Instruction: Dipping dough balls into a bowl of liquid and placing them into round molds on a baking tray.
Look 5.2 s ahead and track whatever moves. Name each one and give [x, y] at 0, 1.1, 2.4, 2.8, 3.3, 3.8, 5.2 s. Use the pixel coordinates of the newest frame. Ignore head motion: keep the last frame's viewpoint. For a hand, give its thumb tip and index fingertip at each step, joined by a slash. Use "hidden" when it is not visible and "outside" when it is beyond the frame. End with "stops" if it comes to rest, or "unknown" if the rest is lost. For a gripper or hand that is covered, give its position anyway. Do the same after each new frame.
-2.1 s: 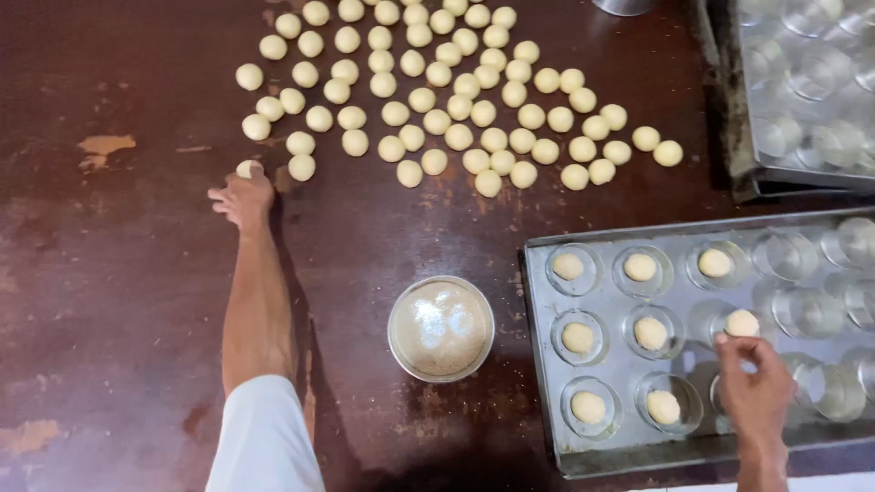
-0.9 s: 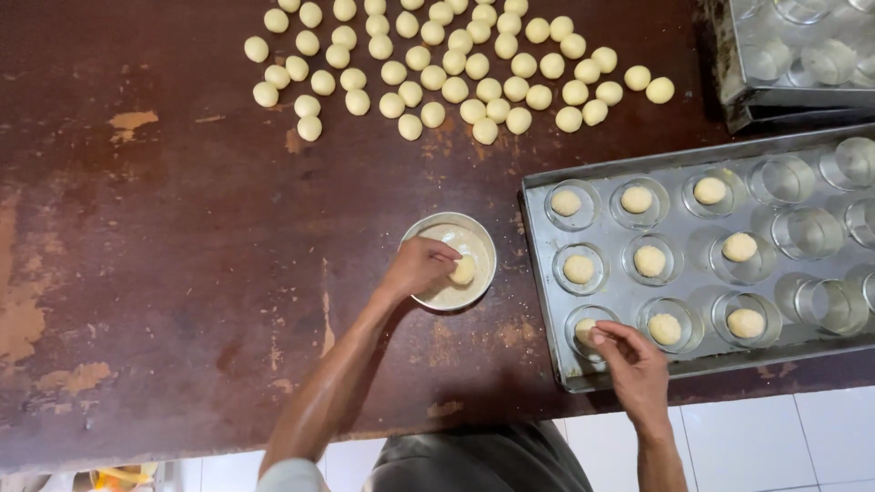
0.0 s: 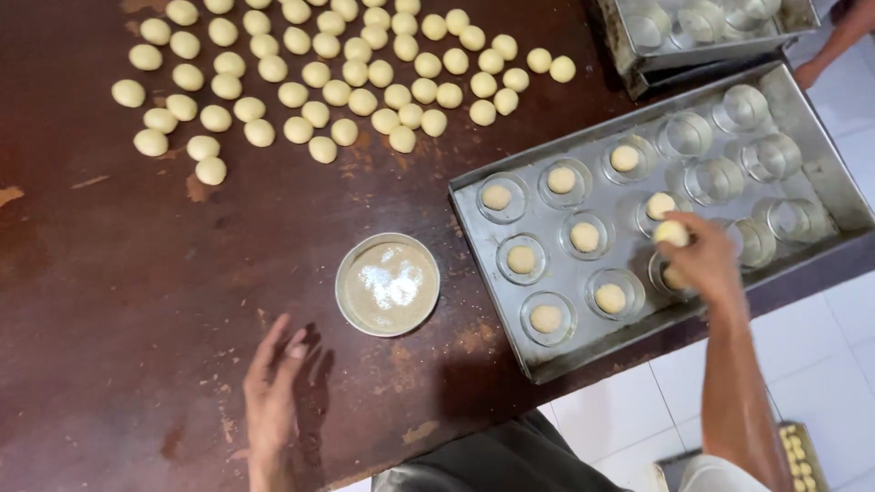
pale dough ball: [671, 234] [736, 248] stops
pale dough ball: [211, 171] [211, 171] [223, 164] [351, 245] [388, 268] [421, 289] [671, 148]
pale dough ball: [323, 149] [323, 149] [323, 149] [323, 149] [323, 149] [323, 149] [324, 127]
left hand: [300, 354]/[283, 319] [294, 333]/[279, 305] [227, 164]/[218, 169] [357, 261]/[350, 235] [369, 300]/[378, 288] [411, 303]/[418, 283] [339, 136]/[325, 136]
right hand: [666, 252]/[667, 217] [656, 226]/[668, 201] [665, 255]/[680, 228] [606, 299]/[616, 280] [549, 303]/[551, 279] [446, 325]/[449, 270] [665, 204]/[673, 173]

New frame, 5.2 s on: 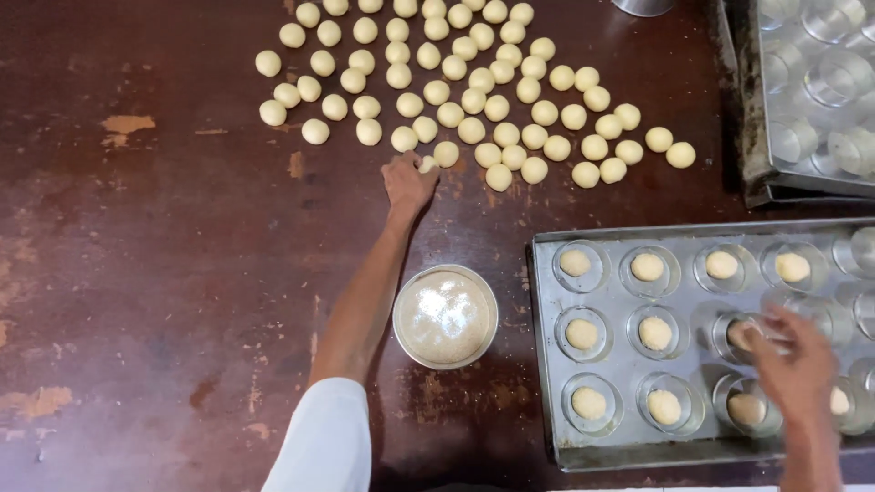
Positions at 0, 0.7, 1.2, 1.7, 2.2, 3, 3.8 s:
pale dough ball: [427, 164] [433, 342] [393, 343] [733, 334] [795, 327] hidden [821, 337]
pale dough ball: [499, 176] [499, 176] [499, 176] [499, 176] [499, 176] [467, 192] [427, 426]
round metal bowl: [444, 317] [444, 317] [444, 317] [444, 317] [410, 332] [448, 340] [448, 340]
left hand: [433, 170]/[420, 167] [379, 381]/[352, 341] [332, 390]/[322, 366] [348, 372]/[345, 349] [365, 350]/[362, 310] [338, 356]/[325, 332] [418, 397]/[419, 347]
right hand: [752, 337]/[769, 307] [434, 349]/[440, 320] [403, 346]/[397, 336] [719, 347]/[728, 320] [784, 338]/[809, 320] [462, 197]/[468, 187] [445, 405]/[443, 386]

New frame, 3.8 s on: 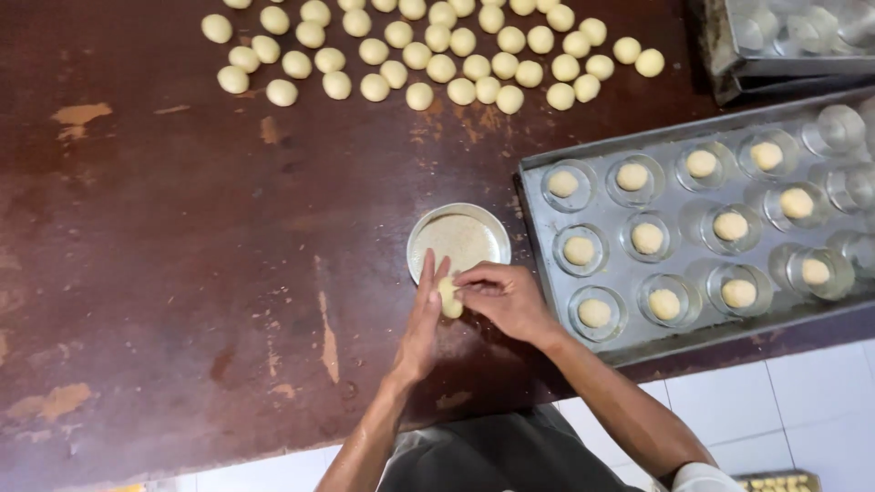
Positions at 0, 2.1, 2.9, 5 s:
pale dough ball: [561, 96] [561, 96] [485, 197] hidden
left hand: [434, 291]/[427, 252] [414, 222]/[402, 199] [370, 296]/[349, 280] [398, 273]/[379, 253]

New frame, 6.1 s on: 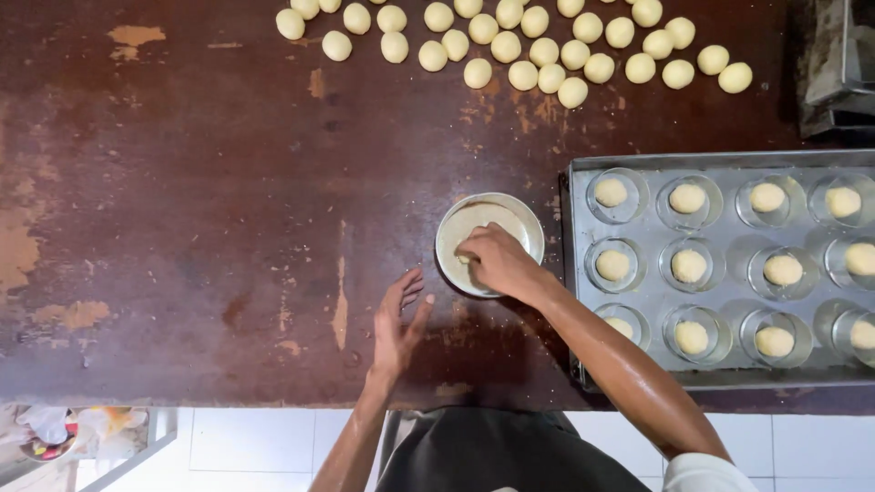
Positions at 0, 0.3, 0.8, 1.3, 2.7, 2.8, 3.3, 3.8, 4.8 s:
pale dough ball: [465, 256] [462, 240] [550, 233] [672, 222] outside outside outside hidden hidden
left hand: [432, 296]/[417, 266] [410, 301]/[399, 278] [413, 298]/[408, 277] [411, 289]/[405, 270] [425, 268]/[407, 249] [422, 272]/[404, 252] [425, 276]/[391, 252] [420, 276]/[385, 254] [652, 316]/[618, 214]
right hand: [471, 268]/[465, 263] [473, 260]/[464, 250] [477, 252]/[458, 243] [690, 239]/[673, 202] outside outside outside outside outside

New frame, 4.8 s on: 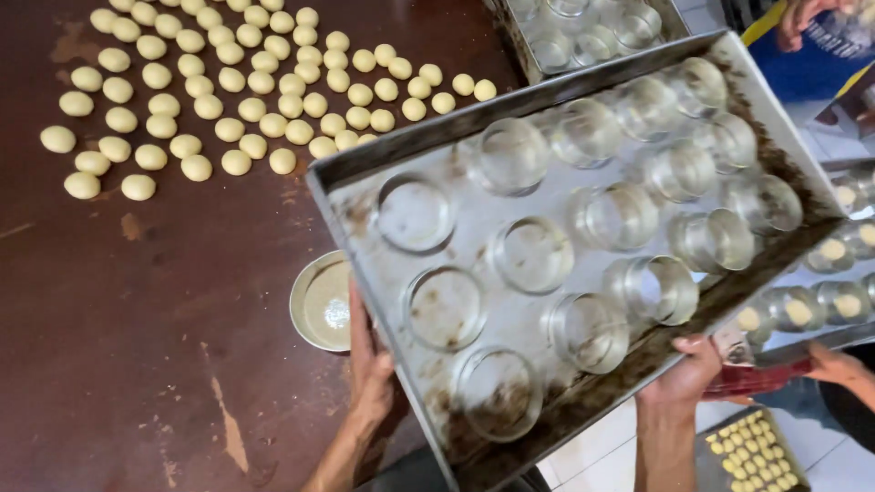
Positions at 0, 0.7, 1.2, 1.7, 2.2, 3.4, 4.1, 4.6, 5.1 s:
pale dough ball: [343, 170] [343, 170] [343, 170] [343, 170] [346, 176] hidden [412, 274] [406, 275] hidden
pale dough ball: [347, 141] [347, 141] [347, 141] [347, 141] [347, 141] [347, 141] [347, 141] [347, 141] [328, 174]
stained baking tray with round molds: [581, 239] [579, 273] [553, 275] stops
left hand: [383, 366]/[364, 284] [445, 344]/[404, 296] [427, 357]/[401, 313] [255, 438]/[216, 428] [254, 447]/[215, 438] stops
right hand: [682, 346]/[678, 299] [661, 355]/[633, 320] [635, 343]/[647, 363] [358, 202]/[363, 185] [348, 192]/[355, 176] [326, 326]/[310, 322] [430, 269]/[421, 260] [414, 272]/[411, 262] [331, 191]/[335, 171]

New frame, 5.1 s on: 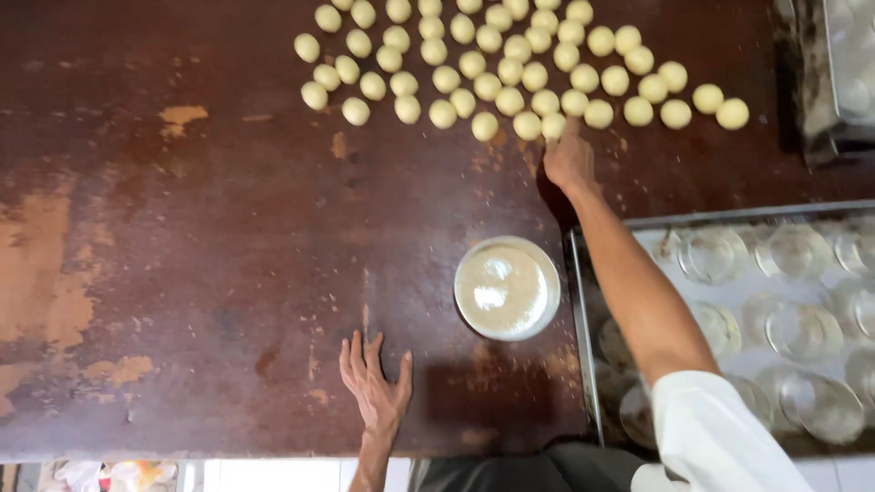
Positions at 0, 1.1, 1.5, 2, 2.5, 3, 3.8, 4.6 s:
pale dough ball: [554, 127] [578, 249] [588, 302] [617, 342] [626, 338] stops
pale dough ball: [599, 113] [599, 113] [599, 113] [599, 113] [599, 113] [599, 113] [543, 201] hidden
right hand: [556, 147]/[565, 127] [492, 305]/[476, 303] [611, 298]/[600, 282] [632, 343]/[629, 338] [627, 358]/[630, 333] [633, 257]/[630, 244] [546, 205]/[543, 196] [505, 312]/[494, 303]

